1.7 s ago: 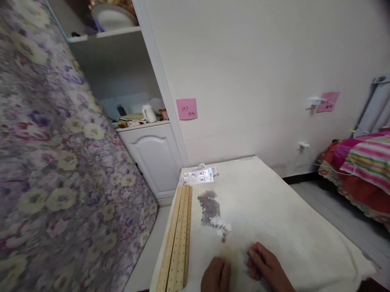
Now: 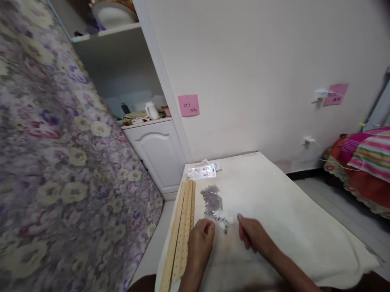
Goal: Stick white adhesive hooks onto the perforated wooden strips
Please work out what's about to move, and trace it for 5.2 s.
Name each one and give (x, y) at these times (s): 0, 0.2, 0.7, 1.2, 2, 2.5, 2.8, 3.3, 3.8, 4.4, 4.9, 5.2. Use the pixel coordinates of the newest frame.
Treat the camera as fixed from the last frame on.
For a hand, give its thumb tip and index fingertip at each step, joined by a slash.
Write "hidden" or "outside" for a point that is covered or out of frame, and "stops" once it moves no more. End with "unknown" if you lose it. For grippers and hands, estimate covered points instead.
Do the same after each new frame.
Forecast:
perforated wooden strip: (185, 224) (185, 224) (186, 224) (224, 219) (247, 248) (253, 240) (256, 241) (254, 240) (256, 240) (258, 243) (257, 247) (257, 246)
left hand: (212, 223)/(213, 230) (193, 245)/(192, 240) (189, 251)/(185, 251) (230, 269)/(220, 259) (210, 249)/(203, 232) (211, 247)/(206, 230) stops
right hand: (239, 215)/(242, 240) (230, 247)/(236, 272) (231, 254)/(236, 274) (224, 253)/(222, 235) (298, 268)/(275, 251) (274, 237)/(268, 234) (233, 227)/(233, 224) (229, 214)/(230, 216) (234, 225)/(228, 221) (244, 235)/(241, 227) (257, 250)/(258, 246) (241, 228)/(236, 226)

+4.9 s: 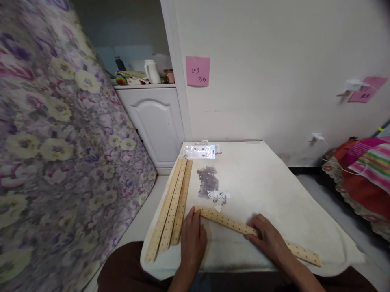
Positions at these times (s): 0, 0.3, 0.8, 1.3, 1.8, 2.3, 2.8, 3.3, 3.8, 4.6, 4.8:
perforated wooden strip: (251, 233) (252, 232) (252, 232) (252, 233) (256, 237) (256, 237) (256, 237) (254, 237) (253, 242) (242, 238) (240, 236)
white adhesive hook: hidden hidden (217, 199) (220, 196) (212, 221) (209, 223) (208, 224) (201, 225) (211, 229) (201, 210) (201, 210)
left hand: (199, 226)/(199, 211) (199, 226)/(199, 211) (199, 227)/(199, 211) (199, 226)/(200, 213) (211, 227)/(209, 215) (212, 228)/(210, 219) (207, 228)/(207, 222) (200, 226)/(200, 223) (210, 228)/(210, 222) (197, 231)/(202, 222) (199, 234)/(203, 220)
right hand: (248, 234)/(249, 231) (235, 212)/(230, 209) (221, 205)/(218, 205) (222, 203)/(224, 204) (221, 219)/(217, 222) (219, 222)/(215, 220) (226, 232)/(224, 225) (250, 239)/(250, 236) (229, 226)/(228, 226) (205, 207)/(205, 208) (204, 207)/(203, 207)

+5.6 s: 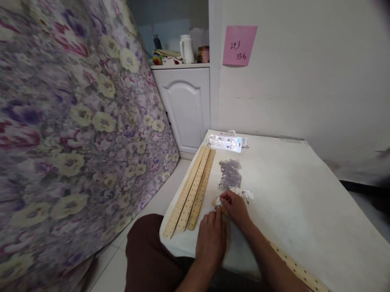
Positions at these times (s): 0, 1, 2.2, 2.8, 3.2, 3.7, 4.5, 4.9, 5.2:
perforated wooden strip: (263, 242) (265, 242) (267, 244) (268, 245) (277, 253) (276, 258) (265, 255) (258, 257) (255, 257)
white adhesive hook: (218, 202) (221, 200) (221, 205) (222, 212) stops
right hand: (223, 199)/(221, 200) (224, 199)/(221, 201) (222, 200)/(222, 199) (249, 217)/(248, 214) (273, 252)/(271, 247) (271, 256)/(272, 255) (261, 255)/(264, 253) (253, 257)/(257, 254) (251, 261)/(254, 250)

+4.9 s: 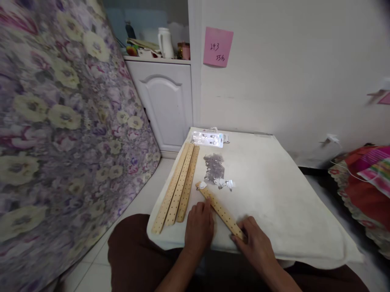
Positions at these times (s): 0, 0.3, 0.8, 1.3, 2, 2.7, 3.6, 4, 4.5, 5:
perforated wooden strip: (240, 234) (238, 236) (234, 232) (229, 229) (232, 230) (232, 229) (235, 231) (228, 225) stops
white adhesive hook: hidden hidden hidden hidden hidden (225, 184) (234, 183) (215, 193) (210, 193) (212, 197)
left hand: (209, 214)/(211, 199) (209, 214)/(209, 200) (204, 202)/(204, 189) (204, 201)/(203, 189) (203, 202)/(203, 190) (204, 201)/(204, 190) (209, 203)/(211, 195) (207, 205)/(211, 202) (204, 205)/(209, 199) (207, 205)/(208, 200)
right hand: (236, 236)/(239, 232) (235, 239)/(237, 229) (230, 209)/(224, 201) (206, 194)/(203, 185) (205, 192)/(203, 185) (228, 187)/(225, 184) (236, 182)/(236, 181) (216, 189)/(218, 191) (214, 190)/(211, 189) (216, 194)/(213, 192)

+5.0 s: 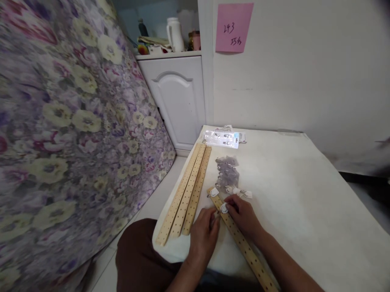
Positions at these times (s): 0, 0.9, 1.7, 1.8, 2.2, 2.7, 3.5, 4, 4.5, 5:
white adhesive hook: (247, 194) (247, 194) (247, 194) (247, 194) (247, 194) (247, 194) (247, 194) (249, 194) (254, 194) (243, 228)
left hand: (217, 219)/(219, 212) (218, 216)/(222, 215) (217, 216)/(222, 215) (218, 216)/(222, 215) (218, 216)/(222, 215) (222, 228)/(228, 213) (220, 226)/(226, 212) (222, 226)/(227, 212) (223, 238)/(229, 227) (225, 245)/(232, 235)
right hand: (228, 206)/(225, 203) (230, 211)/(226, 204) (230, 213)/(227, 206) (230, 213)/(227, 206) (230, 212)/(227, 206) (230, 212)/(228, 206) (231, 212)/(227, 203) (251, 198)/(249, 190) (255, 197)/(256, 193) (248, 234)/(243, 226)

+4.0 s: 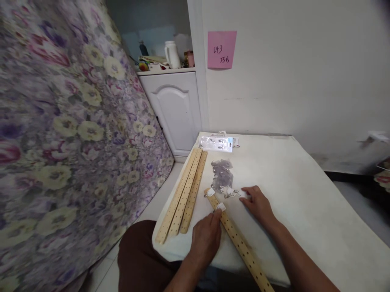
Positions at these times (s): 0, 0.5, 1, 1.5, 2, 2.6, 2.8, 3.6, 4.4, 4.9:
white adhesive hook: (243, 194) (247, 193) (236, 224) (234, 225) stops
left hand: (217, 223)/(221, 211) (218, 235)/(224, 224) (219, 241)/(226, 230) (219, 242)/(226, 231) (220, 244)/(227, 234) (222, 246)/(231, 233) stops
right hand: (244, 197)/(242, 190) (247, 195)/(248, 192) (240, 229)/(236, 222) (238, 229)/(234, 222) (238, 229)/(233, 223) (238, 229)/(233, 223) (238, 230)/(233, 224) (239, 230)/(234, 225) (240, 231)/(234, 225) (236, 226)/(235, 224)

